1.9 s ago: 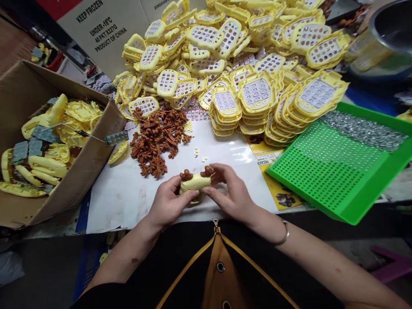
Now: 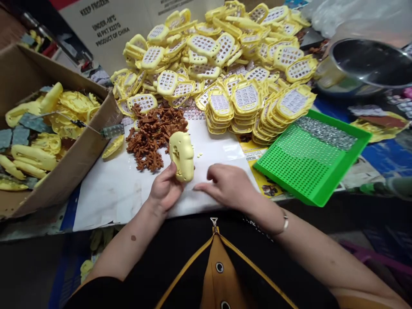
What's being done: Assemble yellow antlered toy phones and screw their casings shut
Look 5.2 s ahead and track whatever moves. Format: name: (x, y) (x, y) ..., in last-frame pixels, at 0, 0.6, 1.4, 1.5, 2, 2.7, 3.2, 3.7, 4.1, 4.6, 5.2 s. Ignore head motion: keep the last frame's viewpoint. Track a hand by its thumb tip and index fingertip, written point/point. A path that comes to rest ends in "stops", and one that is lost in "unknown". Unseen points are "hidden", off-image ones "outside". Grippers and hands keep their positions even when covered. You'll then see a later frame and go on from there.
yellow antlered toy phone: (182, 156) (184, 170) (186, 169) (192, 171) (270, 175) (286, 168) (287, 167) (287, 168) (285, 169) stops
grey electric screwdriver: (394, 186) (394, 186) (394, 186) (394, 186) hidden outside outside outside hidden hidden hidden
left hand: (181, 161)/(187, 162) (179, 156)/(187, 163) (174, 148)/(187, 162) (184, 150)/(192, 159) (284, 166)/(279, 168) (304, 155)/(294, 156) (305, 158)/(293, 158) (306, 159)/(292, 158) (308, 161)/(292, 159) (310, 160)/(295, 159) (310, 161)/(297, 161)
right hand: (196, 179)/(208, 178) (183, 191)/(196, 185) (184, 195)/(196, 193) (195, 204)/(207, 195) outside (396, 126)/outside (395, 127)/outside (391, 127)/outside outside outside outside

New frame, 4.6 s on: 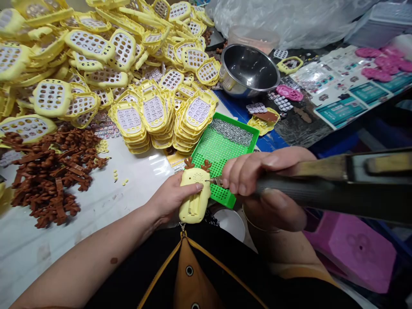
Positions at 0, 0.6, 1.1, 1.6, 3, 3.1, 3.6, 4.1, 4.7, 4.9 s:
yellow antlered toy phone: (194, 194) (194, 194) (195, 193) (195, 194) (190, 181) (191, 182) (189, 178) (182, 170) stops
grey electric screwdriver: hidden hidden (321, 143) (323, 151) (339, 161) (335, 153) (315, 137) hidden hidden hidden
left hand: (208, 185)/(204, 178) (209, 184)/(206, 179) (208, 183)/(205, 179) (208, 185)/(205, 180) (197, 169)/(198, 162) (197, 174)/(196, 162) (194, 173)/(190, 158) (189, 165)/(184, 156) (192, 166)/(186, 158) (193, 168)/(186, 159)
right hand: (264, 199)/(277, 177) (263, 209)/(266, 194) (246, 152)/(256, 137) (255, 154)/(265, 138) (268, 163)/(282, 147) (254, 154)/(265, 139) (238, 148)/(245, 135) (276, 179)/(291, 159) (234, 217)/(239, 208) (227, 220)/(238, 214)

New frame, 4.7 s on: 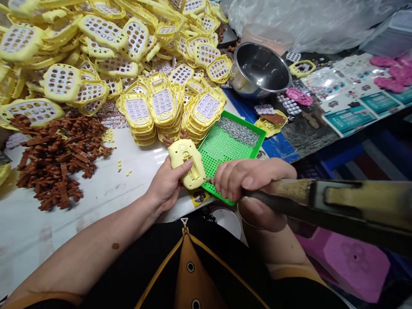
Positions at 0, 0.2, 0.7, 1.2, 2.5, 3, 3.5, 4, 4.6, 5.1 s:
yellow antlered toy phone: (187, 164) (187, 165) (184, 164) (185, 164) (183, 166) (179, 178) (123, 223) (70, 291) (40, 300) (52, 286)
left hand: (198, 160)/(192, 152) (198, 162)/(191, 153) (191, 159)/(185, 151) (191, 159)/(185, 150) (190, 160)/(184, 154) (187, 174)/(181, 165) (117, 236)/(129, 196) outside/(67, 276) outside/(19, 251) outside/(32, 271)
right hand: (242, 208)/(250, 198) (235, 210)/(246, 204) (266, 169)/(279, 150) (247, 151)/(253, 137) (213, 238)/(220, 236) (217, 274)/(222, 253) unknown

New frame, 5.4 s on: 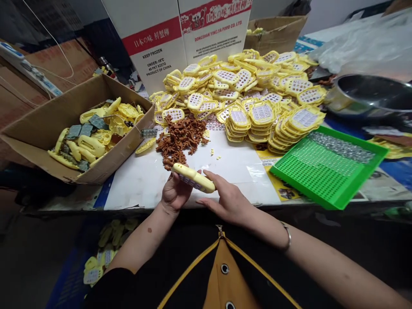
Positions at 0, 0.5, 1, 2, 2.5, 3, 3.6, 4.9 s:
yellow antlered toy phone: (192, 178) (206, 175) hidden hidden hidden hidden hidden hidden
yellow phone back casing: hidden hidden hidden (30, 107) (136, 166) (194, 182) (198, 166) (186, 168)
green and brown circuit board: hidden hidden hidden (92, 123) (170, 173) (193, 176) (219, 180) (210, 185)
small round black speaker: hidden hidden hidden hidden hidden (207, 172) (226, 166) hidden
left hand: (179, 169)/(180, 167) (198, 167)/(198, 163) (133, 185)/(133, 177) (46, 118)/(52, 112) (132, 159)/(144, 168) (190, 166)/(204, 170) (194, 161)/(208, 167) (180, 167)/(193, 165)
right hand: (200, 199)/(201, 172) (211, 186)/(212, 176) (208, 191)/(205, 187) (171, 174)/(171, 177) (169, 170)/(160, 166) (214, 179)/(206, 166) (225, 170)/(222, 161) (224, 183)/(215, 177)

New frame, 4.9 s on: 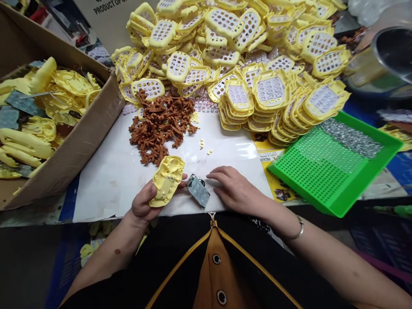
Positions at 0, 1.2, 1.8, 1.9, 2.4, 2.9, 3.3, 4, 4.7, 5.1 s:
yellow phone back casing: (167, 181) (130, 188) (134, 208) (140, 199) (179, 183) (179, 184) (183, 180) (187, 172) (189, 180) (190, 178)
green and brown circuit board: (198, 191) (189, 195) (175, 232) (172, 218) (203, 200) (206, 197) (209, 205) (209, 201) (209, 198) (208, 195)
small round black speaker: hidden (186, 182) (202, 193) (207, 190) (197, 171) (191, 167) (195, 159) (196, 153) (198, 162) (199, 162)
left hand: (156, 185)/(176, 172) (76, 211)/(150, 176) (62, 237)/(156, 203) (82, 228)/(163, 191) (172, 200)/(191, 166) (174, 190)/(196, 166) (177, 188)/(195, 162) (184, 175)/(189, 153) (173, 164)/(206, 161) (179, 166)/(201, 160)
right hand: (215, 188)/(204, 179) (199, 198)/(184, 176) (207, 202)/(197, 183) (214, 201)/(202, 181) (194, 182)/(200, 167) (202, 170)/(192, 164) (200, 162)/(198, 159) (195, 160)/(198, 156) (205, 167)/(201, 161) (204, 165)/(201, 162)

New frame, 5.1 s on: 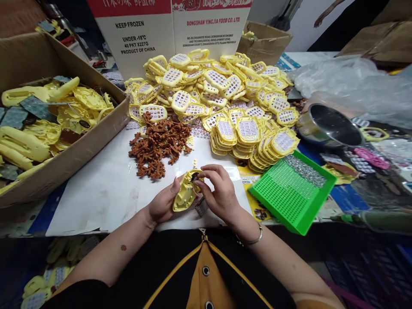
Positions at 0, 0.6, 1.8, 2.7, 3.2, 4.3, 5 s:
yellow phone back casing: (187, 191) (174, 184) (185, 200) (188, 207) (188, 207) (187, 200) (186, 198)
green and brown circuit board: (202, 207) (191, 194) (202, 170) (201, 177) (200, 182) (190, 199) (187, 197)
small round black speaker: (195, 178) (174, 171) (190, 187) (190, 191) (189, 191) hidden hidden
left hand: (179, 179)/(197, 176) (178, 172)/(177, 168) (195, 190)/(192, 184) (195, 197)/(195, 191) (194, 196)/(195, 196) (193, 192)/(193, 187) (190, 191)/(189, 188)
right hand: (198, 180)/(196, 178) (195, 198)/(194, 170) (203, 170)/(205, 173) (203, 180)/(205, 181) (205, 188)/(199, 180) (200, 208)/(189, 202) (196, 208)/(187, 200)

